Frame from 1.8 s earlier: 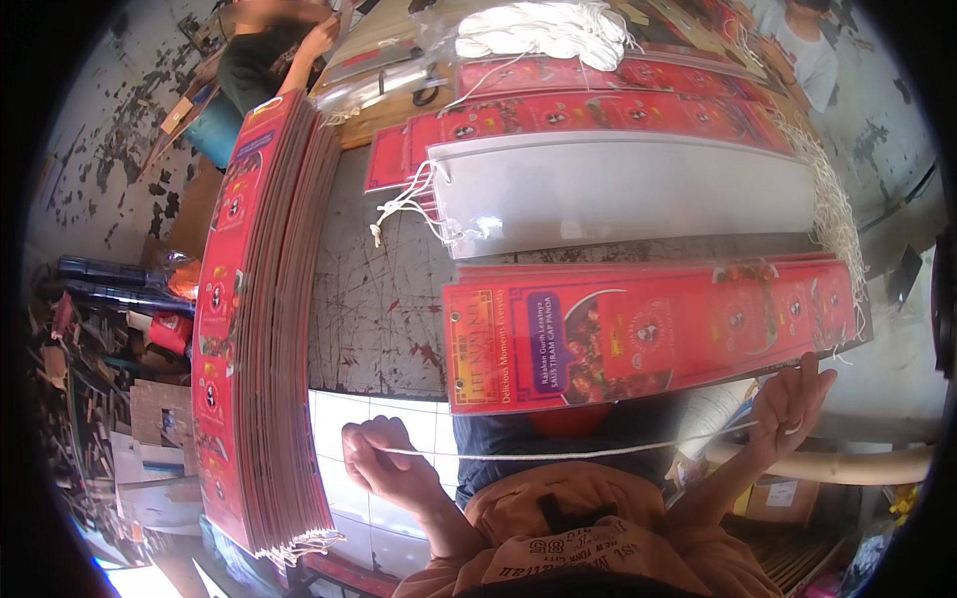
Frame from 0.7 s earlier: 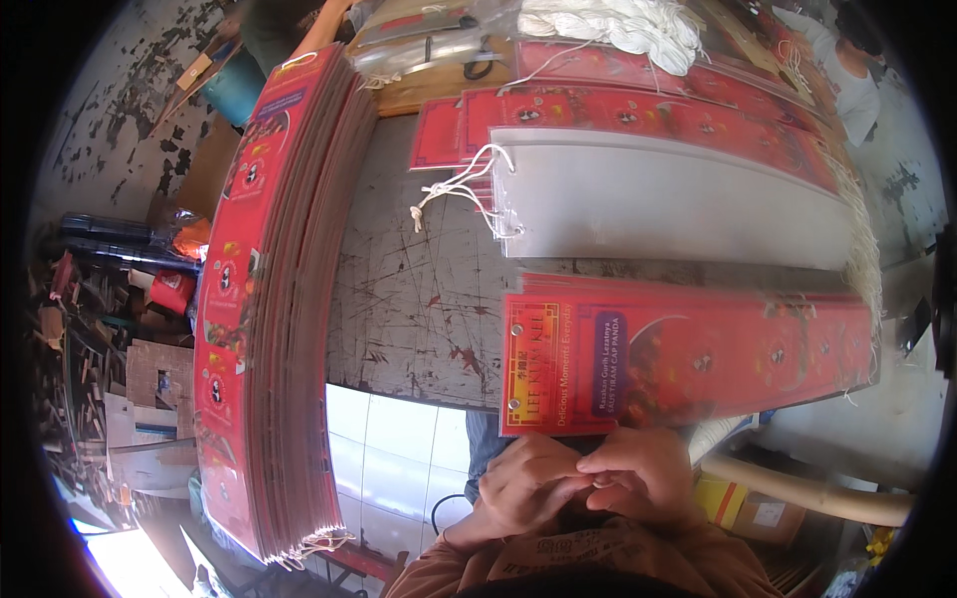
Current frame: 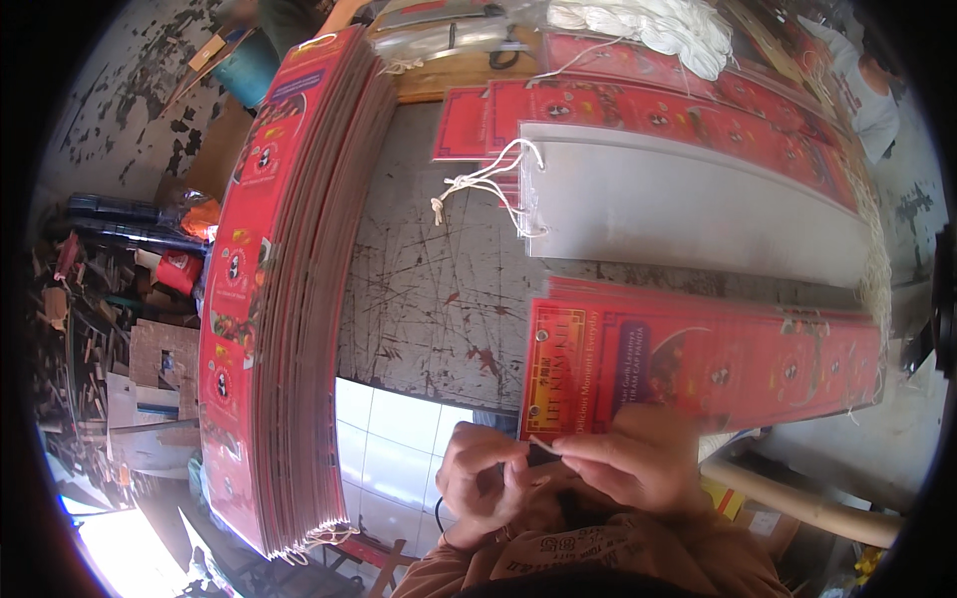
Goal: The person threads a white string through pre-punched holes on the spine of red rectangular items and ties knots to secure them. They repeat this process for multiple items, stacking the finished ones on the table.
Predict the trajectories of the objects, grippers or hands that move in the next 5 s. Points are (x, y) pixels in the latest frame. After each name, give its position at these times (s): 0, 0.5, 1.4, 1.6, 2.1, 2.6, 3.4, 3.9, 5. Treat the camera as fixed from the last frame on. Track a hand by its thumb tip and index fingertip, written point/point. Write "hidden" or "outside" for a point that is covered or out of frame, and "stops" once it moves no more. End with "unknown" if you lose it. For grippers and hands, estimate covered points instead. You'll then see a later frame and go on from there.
red rectangular printed card: (718, 368) (719, 371) (710, 373) (711, 371) (708, 367) (700, 392) stops
white string: (544, 446) (545, 420) (521, 420) (523, 417) (556, 424) (657, 431) (563, 455) (555, 462) (550, 499)
left hand: (519, 447)/(511, 442) (516, 411)/(510, 395) (508, 423)/(504, 405) (521, 414)/(504, 383) (441, 401)/(446, 396) (444, 387)/(449, 387) (492, 353)/(501, 334) (502, 358)/(508, 338) (509, 362)/(506, 350)
right hand: (574, 463)/(567, 440) (562, 428)/(565, 410) (541, 437)/(545, 422) (533, 430)/(539, 419) (581, 443)/(597, 430) (841, 377)/(808, 418) (561, 380)/(571, 360) (548, 369)/(550, 358) (520, 374)/(531, 356)

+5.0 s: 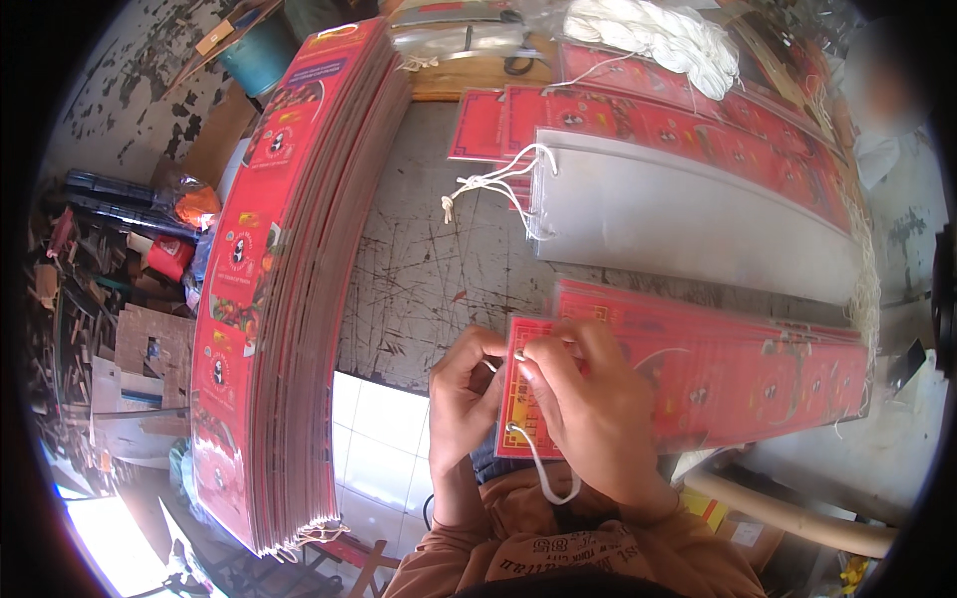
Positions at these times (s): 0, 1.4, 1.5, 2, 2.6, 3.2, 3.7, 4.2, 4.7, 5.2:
red rectangular printed card: (700, 393) (747, 394) stops
white string: (553, 498) (597, 419) (595, 418) (599, 420) (602, 413) (609, 411) (593, 386) (575, 382) (579, 386) (588, 380)
left hand: (513, 362)/(511, 351) (585, 504)/(568, 490) (593, 502)/(579, 481) (584, 545)/(554, 450) outside/(518, 460) outside/(608, 530) (507, 471)/(550, 466) (541, 456)/(546, 442) (550, 438)/(561, 434) (555, 439)/(540, 424)
right hand: (529, 373)/(541, 355) (619, 518)/(634, 499) (634, 513)/(644, 499) (613, 488)/(641, 481) (622, 477)/(638, 457) (644, 483)/(661, 478) (581, 515)/(583, 505) (555, 477)/(562, 459) (586, 438)/(600, 423) (564, 449)/(575, 431)

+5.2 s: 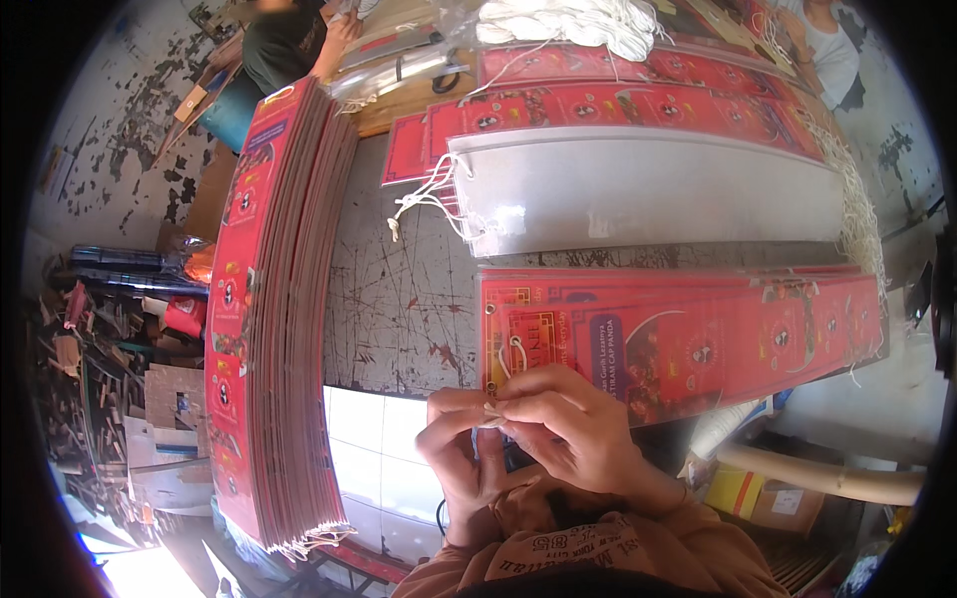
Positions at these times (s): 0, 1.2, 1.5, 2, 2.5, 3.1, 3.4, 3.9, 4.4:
red rectangular printed card: (703, 353) (703, 353) (703, 353) (703, 353) (703, 353) (703, 353) (723, 372) (677, 218) (674, 215)
white string: (517, 359) (514, 359) (514, 359) (515, 359) (515, 356) (525, 384) (515, 389) (501, 283) (512, 236)
left hand: (492, 419)/(470, 404) (479, 405)/(468, 397) (467, 399)/(463, 397) (452, 395)/(441, 390) (503, 402)/(482, 396) (365, 411)/(368, 390) (336, 388)/(349, 385) (346, 395)/(358, 394) (380, 387)/(393, 385)
right hand: (507, 428)/(506, 409) (516, 418)/(502, 383) (520, 415)/(508, 384) (524, 407)/(514, 383) (522, 405)/(516, 368) (668, 413)/(685, 340) (751, 398)/(746, 352) (705, 209)/(703, 176) (707, 385)/(825, 384)

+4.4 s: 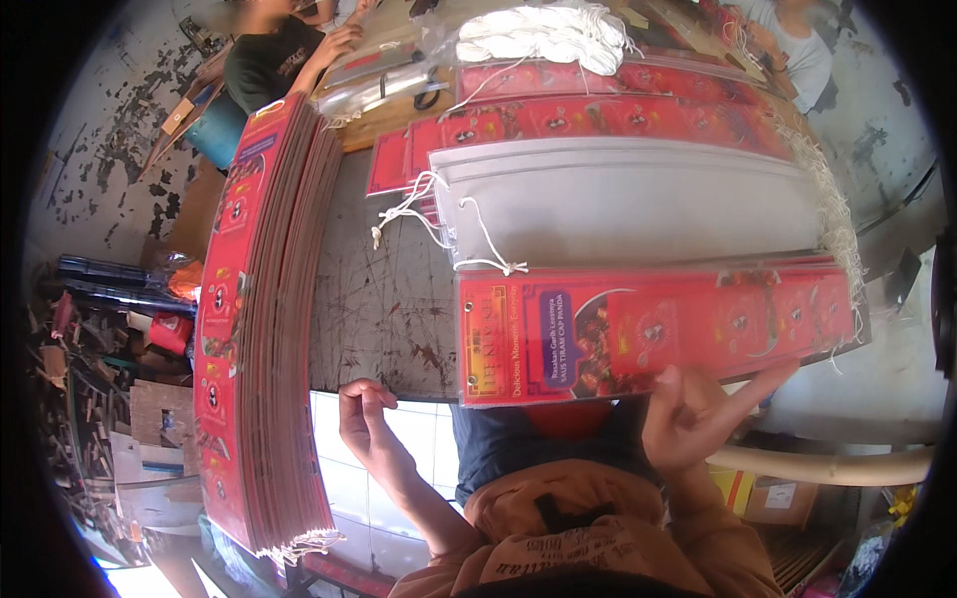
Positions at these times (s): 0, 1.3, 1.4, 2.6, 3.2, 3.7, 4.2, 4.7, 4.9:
red rectangular printed card: (661, 329) (660, 323) (660, 323) (660, 367) stops
left hand: (364, 388)/(377, 387) (443, 384)/(446, 397) (443, 385)/(447, 398) (473, 435)/(482, 451) outside outside outside outside outside
right hand: (677, 367)/(795, 355) (833, 351)/(836, 354) (832, 351)/(834, 356) (836, 364)/(836, 360) (830, 365)/(834, 358) (815, 368)/(821, 358) (815, 365)/(816, 352) (818, 369)/(817, 357) (833, 382)/(833, 373)

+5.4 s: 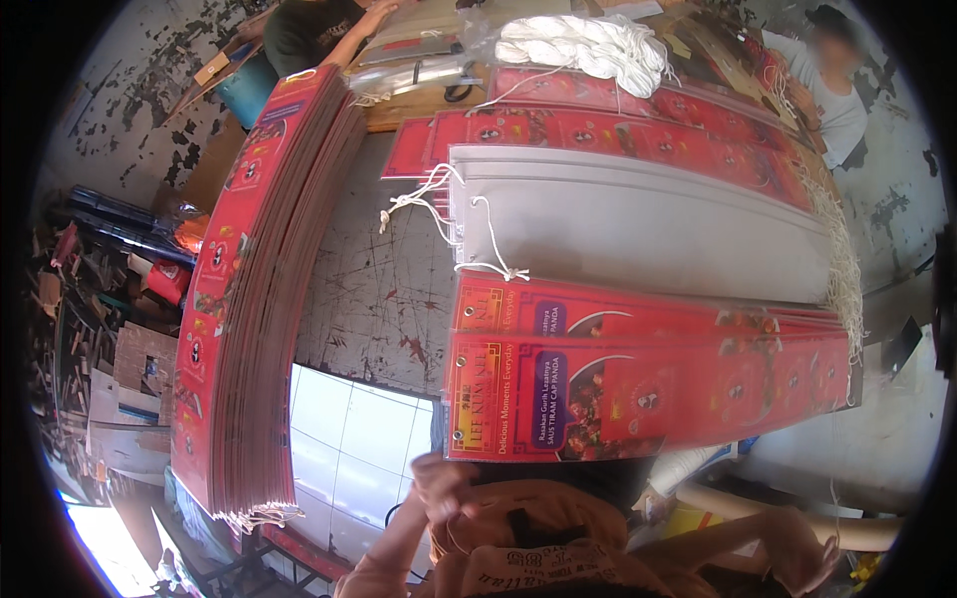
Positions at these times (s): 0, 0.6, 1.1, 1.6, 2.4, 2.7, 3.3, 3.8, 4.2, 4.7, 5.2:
white string: (820, 464) (848, 492) (851, 475) (755, 364) (612, 364) (479, 446) (466, 449) (464, 451) (483, 461) (583, 453) (561, 443)
left hand: (470, 507)/(467, 474) (302, 559)/(305, 568) (339, 463)/(340, 465) (421, 446)/(471, 444) (432, 449)/(475, 451) (437, 449)/(477, 436) (450, 448)/(488, 437) (462, 460)/(479, 445) (452, 433)/(471, 435) (445, 416)/(445, 415) (414, 418)/(421, 412)
right hand: (831, 555)/(837, 547) (847, 492)/(850, 483) (848, 471)/(851, 459) (765, 383)/(758, 370) (534, 439)/(522, 420) (511, 463)/(494, 435) (496, 477)/(481, 444) (478, 468)/(483, 455) (472, 478)/(497, 459) (746, 410)/(708, 443) (755, 353)/(735, 361)

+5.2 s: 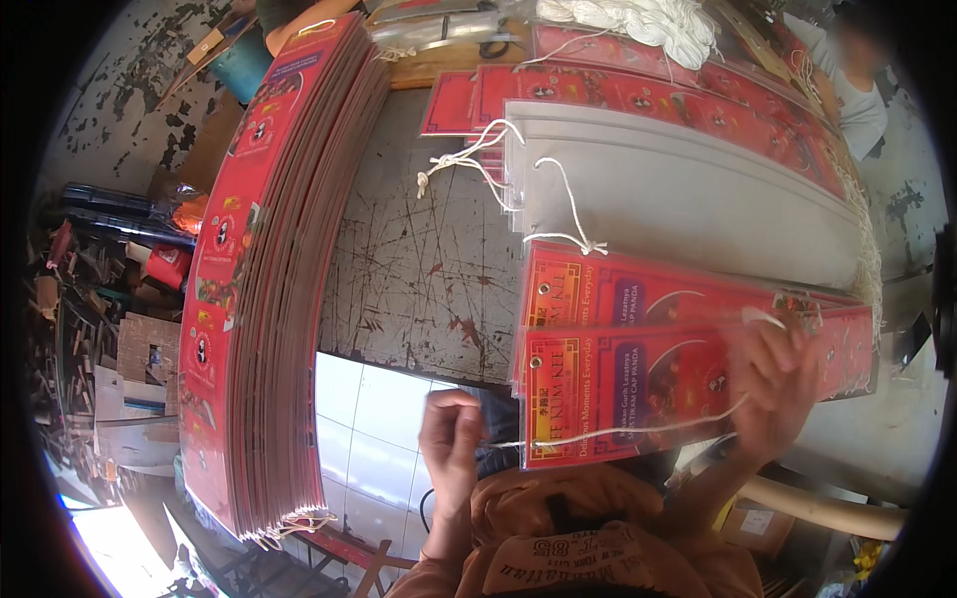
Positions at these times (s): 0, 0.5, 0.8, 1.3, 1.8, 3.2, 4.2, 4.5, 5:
red rectangular printed card: (712, 386) (716, 393) (718, 393) (717, 399) (717, 402) (715, 410) (738, 397) (759, 337) (753, 340)
white string: (636, 431) (580, 473) (572, 476) (574, 488) (575, 498) (566, 509) (643, 444) (567, 355) (572, 395)
left hand: (465, 408)/(470, 400) (507, 442)/(536, 424) (514, 416)/(535, 407) (523, 418)/(541, 407) (531, 427)/(541, 404) (519, 424)/(526, 409) (489, 443)/(493, 436) (410, 462)/(412, 450) (568, 509)/(549, 492)
right hand: (814, 338)/(797, 345) (590, 396)/(597, 380) (568, 403)/(574, 387) (569, 416)/(564, 395) (563, 420)/(562, 398) (546, 436)/(550, 421) (628, 482)/(671, 442) (631, 433)/(685, 379) (596, 522)/(585, 505)

